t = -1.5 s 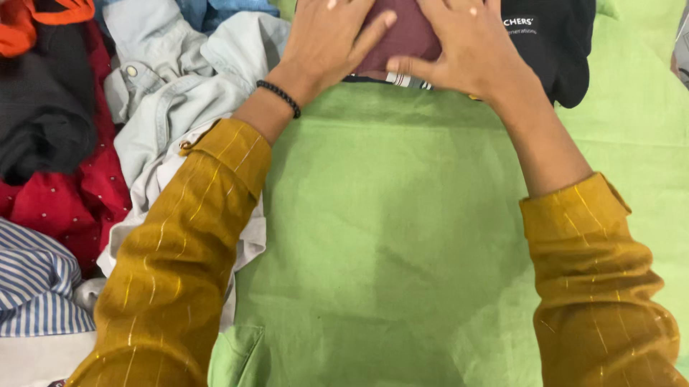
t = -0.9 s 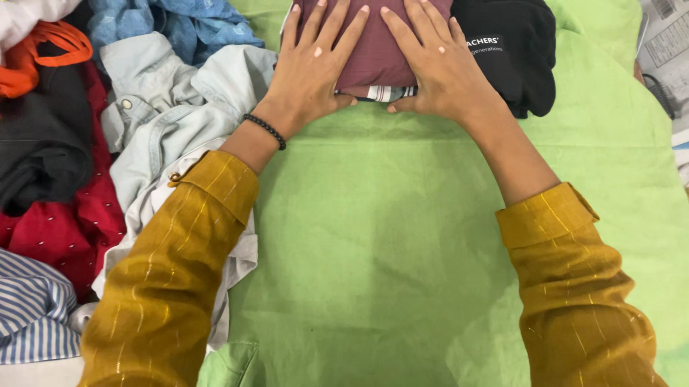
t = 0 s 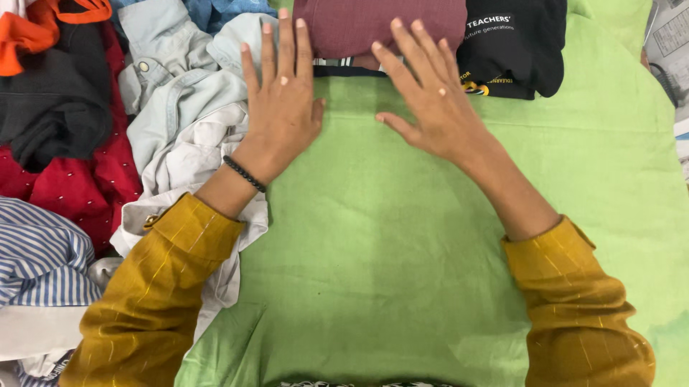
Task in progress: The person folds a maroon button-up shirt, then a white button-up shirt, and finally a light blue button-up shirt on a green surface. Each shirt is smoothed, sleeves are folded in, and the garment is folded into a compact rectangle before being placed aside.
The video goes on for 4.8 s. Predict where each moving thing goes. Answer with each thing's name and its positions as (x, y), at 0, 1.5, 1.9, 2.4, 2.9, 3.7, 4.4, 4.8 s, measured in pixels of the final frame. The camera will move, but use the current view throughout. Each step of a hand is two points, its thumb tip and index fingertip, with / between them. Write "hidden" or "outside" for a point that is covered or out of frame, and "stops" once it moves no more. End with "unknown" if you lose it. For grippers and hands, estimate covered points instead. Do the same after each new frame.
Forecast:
white button-up shirt: (199, 188) (253, 232) (362, 203) (357, 200) (338, 220) (343, 227) (344, 227) (337, 222)
left hand: (316, 101)/(296, 22) (385, 284)/(394, 264) (333, 171)/(330, 137) (322, 179)/(313, 142) (261, 138)/(265, 123) (317, 208)/(278, 204) (316, 173)/(312, 191) (307, 203)/(292, 190)
right hand: (381, 120)/(379, 46) (331, 221)/(327, 200) (433, 140)/(419, 121) (424, 118)/(427, 74) (458, 315)/(432, 295) (434, 124)/(437, 125) (374, 159)/(366, 144) (385, 149)/(400, 143)

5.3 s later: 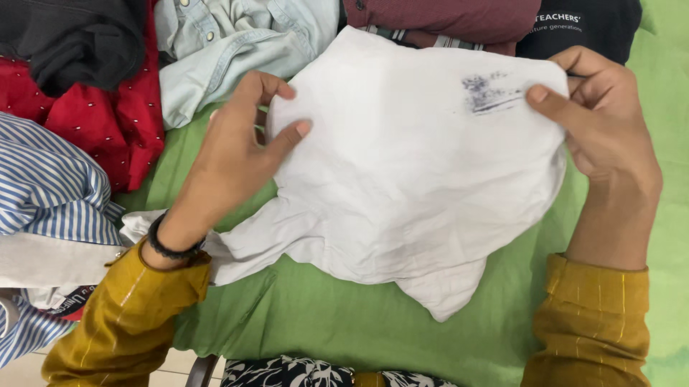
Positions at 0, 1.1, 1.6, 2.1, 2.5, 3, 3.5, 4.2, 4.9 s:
white button-up shirt: (409, 167) (414, 170) (443, 253) (439, 145) (420, 148) (421, 145) (438, 187) (420, 198) (417, 188)
left hand: (309, 132)/(286, 100) (333, 235)/(367, 203) (315, 190)/(341, 160) (377, 124)/(343, 23) (355, 178)/(352, 152) (355, 158)/(357, 155) (360, 254)/(379, 248) (344, 129)/(341, 89) (329, 261)/(322, 190)
right hand: (530, 94)/(543, 85) (490, 225)/(460, 186) (546, 258)/(500, 232) (512, 89)/(536, 47) (450, 187)/(450, 168) (443, 188)/(430, 180) (502, 183)/(484, 177) (467, 125)/(479, 108) (462, 166)/(461, 146)

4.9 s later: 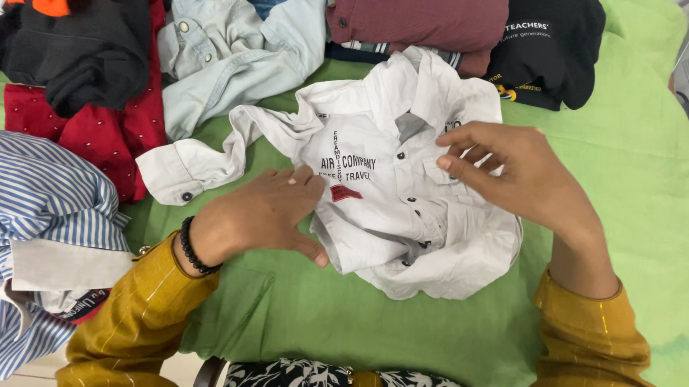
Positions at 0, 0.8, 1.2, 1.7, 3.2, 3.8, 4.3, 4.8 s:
white button-up shirt: (404, 188) (394, 216) (398, 213) (391, 210) (381, 213) stops
left hand: (323, 262)/(315, 195) (328, 233)/(287, 263) (354, 140)/(358, 105) (322, 108)/(331, 77) (413, 188)/(422, 135) (418, 119)/(399, 68) (376, 74)/(375, 71) (327, 102)/(307, 92)
right hand: (443, 165)/(442, 147) (469, 160)/(471, 151) (417, 147)/(416, 105) (491, 154)/(500, 147) (531, 90)/(534, 77) (379, 193)/(370, 166) (412, 136)/(427, 119) (425, 145)/(446, 145)

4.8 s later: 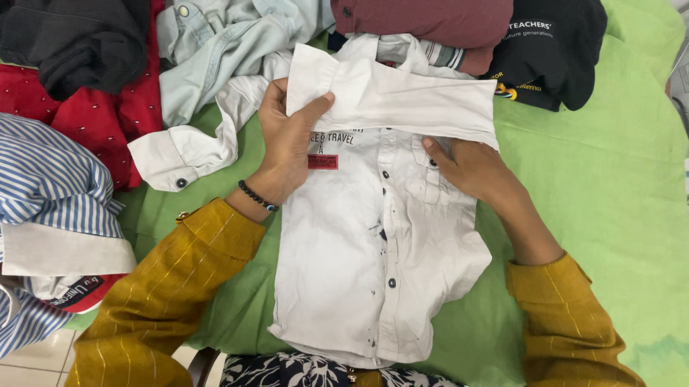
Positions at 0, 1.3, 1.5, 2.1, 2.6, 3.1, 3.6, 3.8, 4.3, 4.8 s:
left hand: (331, 93)/(311, 82) (433, 268)/(446, 281) (434, 269)/(411, 296) (421, 277)/(442, 233) (239, 124)/(222, 115) (151, 78)/(156, 79) (190, 57)/(201, 69) (328, 174)/(348, 185) (291, 154)/(317, 93) (297, 122)/(318, 73)
right hand: (427, 141)/(447, 142) (468, 150)/(481, 159) (475, 154)/(484, 170) (435, 141)/(457, 101) (429, 135)/(454, 97) (428, 136)/(453, 98) (427, 134)/(453, 96) (414, 163)/(434, 86) (426, 162)/(430, 148) (370, 207)/(376, 200)

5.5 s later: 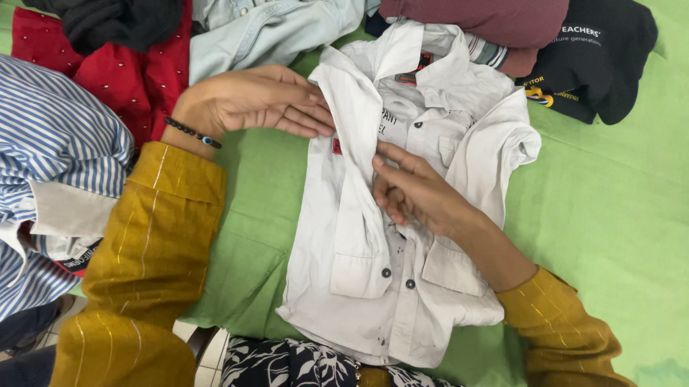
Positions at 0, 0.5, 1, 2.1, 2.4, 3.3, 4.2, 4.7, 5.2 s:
left hand: (316, 88)/(331, 110) (322, 71)/(330, 93) (318, 99)/(312, 102) (304, 83)/(296, 90) (337, 76)/(322, 71) (382, 116)/(379, 95) (427, 77)/(412, 50) (379, 35)/(387, 28) (429, 36)/(420, 16)
right hand: (378, 163)/(367, 156) (370, 197)/(389, 193) (383, 287)/(367, 271) (367, 40)/(381, 44) (425, 71)/(427, 73) (495, 105)/(491, 91) (465, 42)/(480, 53) (499, 47)/(486, 39) (498, 32)/(494, 52)

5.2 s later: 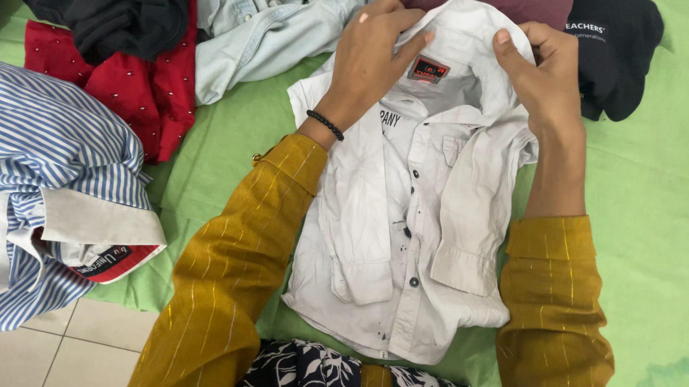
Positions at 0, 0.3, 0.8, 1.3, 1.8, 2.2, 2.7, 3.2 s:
left hand: (430, 36)/(421, 16) (411, 22)/(417, 35) (404, 30)/(414, 1) (403, 22)/(387, 29) (422, 71)/(414, 61) (413, 123)/(422, 111) (404, 143)/(426, 109) (403, 139)/(425, 103)
right hand: (500, 31)/(496, 51) (509, 36)/(494, 41) (523, 25)/(506, 26) (538, 60)/(535, 61) (471, 102)/(468, 95) (441, 131)/(437, 109) (397, 203)/(403, 150) (395, 207)/(392, 162)

